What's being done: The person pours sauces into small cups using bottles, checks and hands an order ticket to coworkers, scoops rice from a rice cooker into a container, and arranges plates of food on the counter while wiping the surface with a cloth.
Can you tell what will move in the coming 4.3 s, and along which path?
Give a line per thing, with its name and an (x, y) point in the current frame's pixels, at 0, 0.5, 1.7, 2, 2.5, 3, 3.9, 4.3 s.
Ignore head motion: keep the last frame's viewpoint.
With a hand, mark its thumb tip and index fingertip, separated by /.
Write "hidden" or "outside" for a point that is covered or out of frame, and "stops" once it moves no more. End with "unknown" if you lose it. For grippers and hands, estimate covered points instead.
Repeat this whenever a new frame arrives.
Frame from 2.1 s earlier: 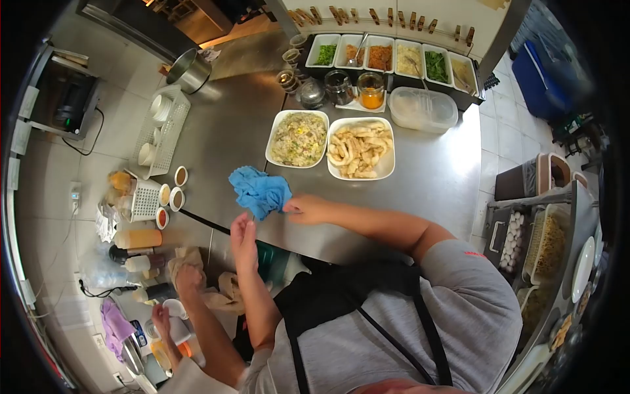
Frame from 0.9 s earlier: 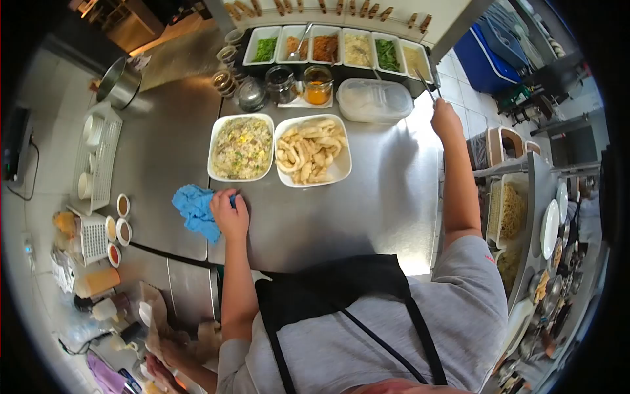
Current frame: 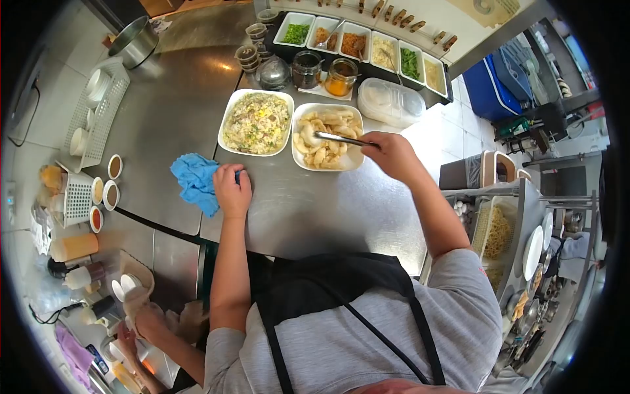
blue cloth: (197, 181) (197, 181) (196, 182) (196, 181) (195, 183) (196, 182) (198, 164) (223, 164)
metal tongs: (341, 139) (345, 137) (334, 126) (347, 136) (327, 122) (344, 132) (435, 78) (435, 81)
left hand: (243, 172)/(241, 169) (243, 172)/(241, 169) (241, 173)/(240, 169) (242, 173)/(240, 169) (242, 173)/(239, 170) (242, 172)/(241, 170) (202, 159)/(181, 149) (225, 161)/(216, 143)
right hand: (366, 150)/(364, 144) (368, 147)/(368, 139) (359, 136)/(357, 133) (370, 148)/(368, 145) (357, 119)/(353, 115) (374, 138)/(371, 131) (441, 84)/(447, 74) (432, 142)/(436, 131)

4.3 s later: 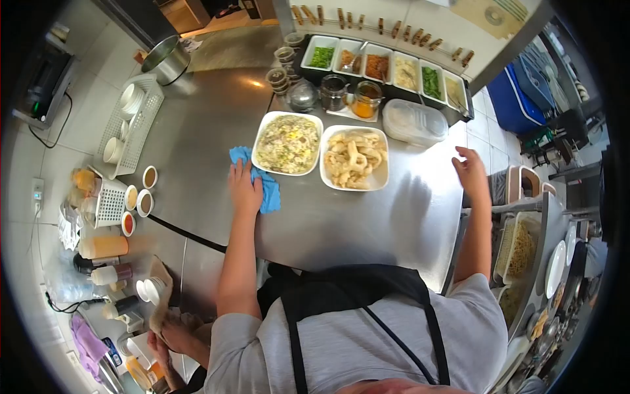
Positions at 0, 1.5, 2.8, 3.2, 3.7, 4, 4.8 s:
blue cloth: (256, 181) (359, 144) (427, 219) (443, 254) (438, 192) (420, 198) (307, 214)
white square bowl of fried strips: (354, 158) (328, 229) (418, 252) (404, 242) (371, 186) (359, 160) (359, 160)
left hand: (258, 178)/(250, 161) (304, 250)/(299, 239) (384, 265)/(385, 246) (371, 257)/(369, 235) (347, 204)/(344, 190) (338, 205)/(321, 190) outside
right hand: (453, 161)/(456, 150) (352, 144)/(352, 134) (441, 216)/(425, 222) (439, 223)/(424, 220) (451, 185)/(446, 171) (423, 218)/(423, 201) (311, 233)/(300, 219)

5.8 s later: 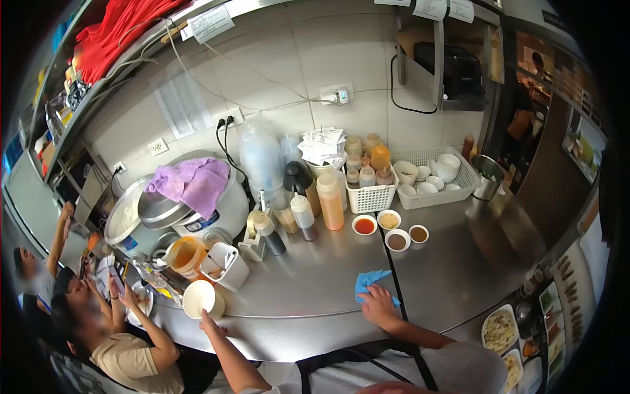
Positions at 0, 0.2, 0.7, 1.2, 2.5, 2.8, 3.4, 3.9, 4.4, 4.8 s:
blue cloth: (372, 286) (372, 286) (341, 295) stops
white paper bowl: (202, 299) (208, 304) (191, 312) (114, 310) (97, 210) (99, 216) (103, 219) (103, 220) (102, 221) (97, 222)
white rice paddle: hidden hidden hidden hidden (123, 188) (153, 177) (149, 199) (146, 218) (148, 211) (148, 211)
large steel rice cooker lid: (171, 200) (171, 200) (171, 200) (171, 200) (171, 200) (171, 200) (171, 200) (171, 200) (203, 220) (198, 210)
purple towel: (191, 181) (191, 181) (191, 181) (191, 181) (191, 181) (191, 181) (191, 181) (191, 181) (222, 213) (212, 195)
left hand: (203, 309)/(205, 316) (212, 320)/(212, 318) (189, 335)/(191, 321) (106, 328)/(111, 316) (86, 221)/(92, 222) (91, 224)/(92, 229) (103, 223)/(93, 233) (103, 224)/(93, 234) (103, 225)/(95, 238) (95, 228)/(92, 241)
right hand: (366, 304)/(361, 295) (366, 303)/(362, 296) (326, 310)/(321, 303) (162, 263)/(162, 261) (118, 187)/(120, 186) (142, 189)/(143, 186) (140, 204)/(143, 204) (140, 218)/(142, 215) (174, 235)/(169, 211) (174, 197)/(168, 188)

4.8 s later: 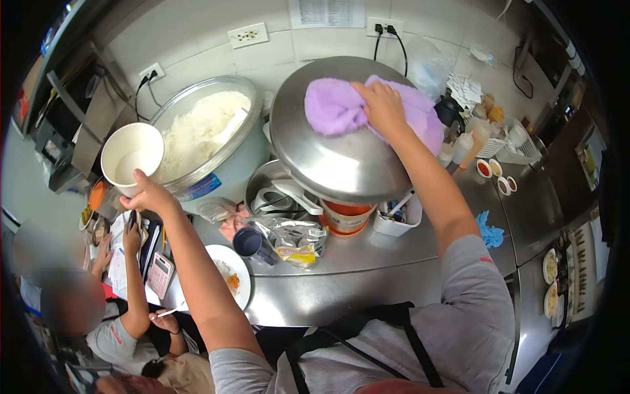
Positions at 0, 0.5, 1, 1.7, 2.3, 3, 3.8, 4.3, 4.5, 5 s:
white paper bowl: (133, 157) (135, 162) (142, 161) (141, 166) (130, 173) (130, 149) (134, 148) (134, 148) (133, 147) (150, 140)
white rice paddle: (230, 127) (230, 127) (230, 127) (230, 127) (230, 127) (230, 127) (210, 110) (210, 153) (214, 149) (186, 103)
large steel rice cooker lid: (346, 128) (331, 94) (333, 101) (343, 133) (343, 133) (378, 179) stops
purple towel: (369, 110) (360, 71) (348, 86) (365, 115) (352, 115) (422, 226) stops
left hand: (137, 168)/(124, 198) (136, 180)/(125, 201) (142, 180)/(133, 197) (140, 187)/(133, 201) (131, 190)/(125, 207) (134, 162)/(119, 183) (141, 153)/(121, 174) (142, 153)/(121, 173) (139, 152)/(122, 175) (150, 145)/(132, 167)
right hand: (367, 102)/(356, 87) (333, 56)/(329, 55) (335, 75)/(320, 55) (367, 109)/(366, 82) (365, 94)/(379, 72) (234, 106)/(229, 93) (213, 107)/(213, 106) (209, 145)/(209, 144) (216, 146)/(215, 150) (195, 104)/(195, 105)

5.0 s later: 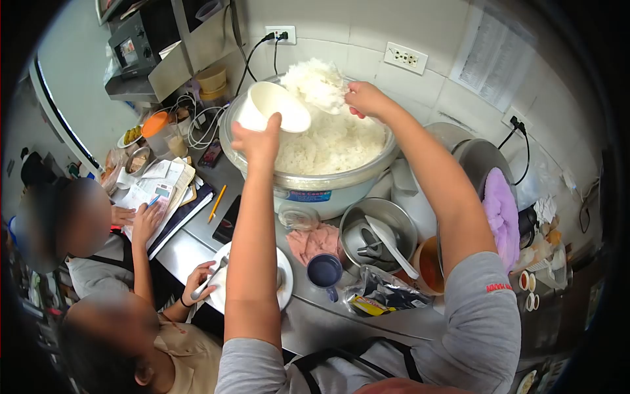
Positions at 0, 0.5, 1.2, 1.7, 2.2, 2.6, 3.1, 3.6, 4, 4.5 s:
white paper bowl: (274, 109) (289, 106) (446, 333) (402, 344) (393, 347) (398, 348) (410, 349) (415, 344) (416, 339) (411, 342)
white rice paddle: (333, 93) (332, 94) (459, 354) (439, 342) (408, 357) (399, 349) (406, 357) (417, 344) (419, 340) (408, 346)
left hand: (275, 115)/(232, 126) (279, 120)/(262, 117) (417, 371)/(399, 310) (393, 361)/(380, 344) (368, 349)/(369, 340) (378, 361)/(374, 350) (389, 353)/(389, 342) (395, 345)/(390, 337) (395, 337)/(394, 328) (396, 328)/(396, 321)
right hand: (346, 101)/(342, 101) (364, 95)/(346, 89) (505, 343)/(497, 338) (459, 342)/(452, 330) (431, 355)/(420, 346) (415, 352)/(411, 340) (419, 367)/(414, 356) (426, 357)/(423, 345) (427, 352)/(426, 341) (416, 359)/(414, 348)

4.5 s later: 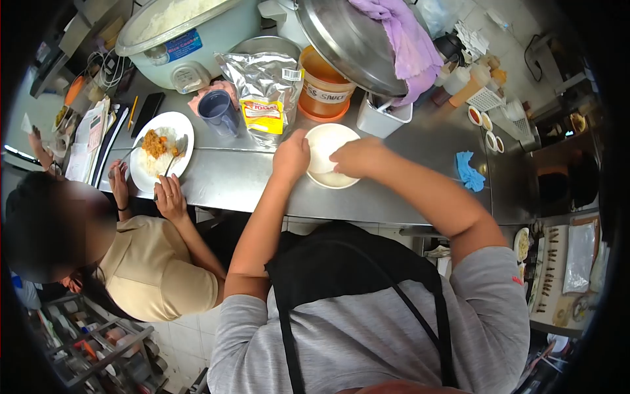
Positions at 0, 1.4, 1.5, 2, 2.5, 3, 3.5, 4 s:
white paper bowl: (334, 156) (319, 162) (319, 162) (318, 167) (294, 174) (297, 165) (306, 159) (308, 159)
white rice paddle: (327, 156) (321, 161) (321, 163) (326, 172) outside (289, 46) (309, 151) (302, 165)
left hand: (304, 139)/(303, 133) (292, 159)/(294, 144) (292, 159)/(293, 144) (287, 160)/(290, 146) (264, 176)/(267, 159) (274, 179)/(270, 175) (278, 155)/(279, 150) (279, 152)/(281, 148)
right hand: (341, 169)/(338, 160) (348, 171)/(342, 166) (346, 174)/(342, 170) (356, 181)/(341, 166) outside outside (340, 165)/(331, 162) (330, 166)/(330, 166)

